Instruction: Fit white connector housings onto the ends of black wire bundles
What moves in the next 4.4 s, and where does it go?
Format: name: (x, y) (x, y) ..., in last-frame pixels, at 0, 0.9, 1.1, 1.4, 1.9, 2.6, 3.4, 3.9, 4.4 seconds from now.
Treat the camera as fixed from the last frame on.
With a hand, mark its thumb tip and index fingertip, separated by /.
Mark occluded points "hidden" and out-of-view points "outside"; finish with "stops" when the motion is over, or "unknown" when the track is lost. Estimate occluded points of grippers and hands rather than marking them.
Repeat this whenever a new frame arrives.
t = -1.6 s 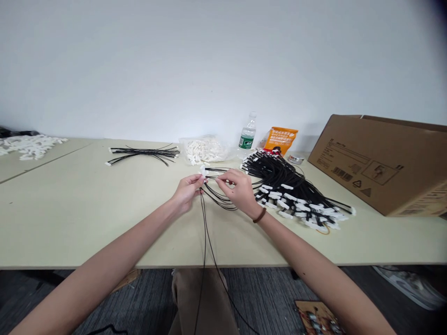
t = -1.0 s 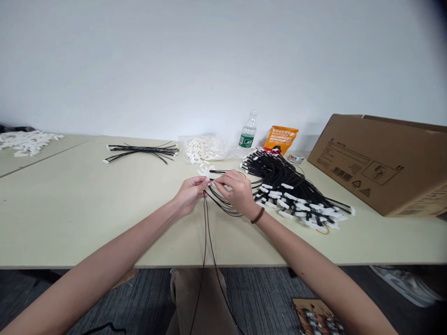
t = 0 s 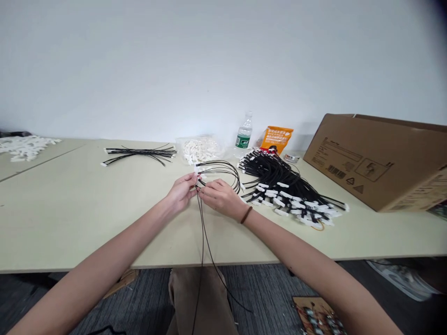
black wire bundle with white connectors: (219, 177) (214, 180) (215, 180) (215, 180) (214, 182) (213, 183) (214, 179) (213, 185) (214, 186)
right hand: (203, 196)/(201, 196) (219, 176)/(217, 178) (218, 175)/(217, 178) (219, 176)/(217, 178) (217, 177)/(214, 179) (208, 187)/(202, 184) (249, 150)/(247, 147) (212, 179)/(213, 186) (213, 179)/(215, 186)

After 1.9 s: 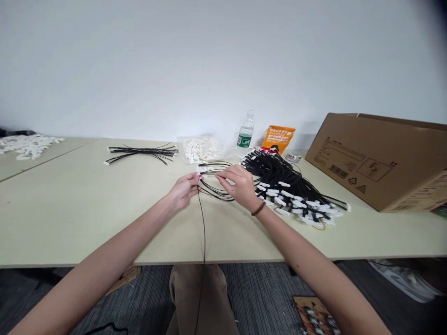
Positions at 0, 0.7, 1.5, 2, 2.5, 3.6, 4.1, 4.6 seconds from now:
black wire bundle with white connectors: (216, 181) (215, 182) (216, 179) (214, 185) (215, 186) (218, 189) (221, 196) (222, 199)
right hand: (219, 177)/(216, 178) (210, 187)/(203, 184) (250, 150)/(248, 147) (214, 179)/(215, 185) (214, 178)/(216, 185) (214, 178)/(216, 184) (215, 178)/(214, 183) (213, 182)/(213, 187)

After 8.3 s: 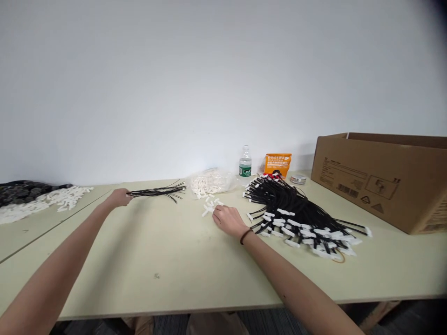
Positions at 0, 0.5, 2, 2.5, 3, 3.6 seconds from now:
black wire bundle with white connectors: (154, 192) (123, 161) (157, 196) (163, 197) (162, 200) (160, 203)
left hand: (134, 198)/(131, 198) (100, 135)/(92, 124) (127, 198)/(125, 198) (142, 207)/(138, 202) unknown

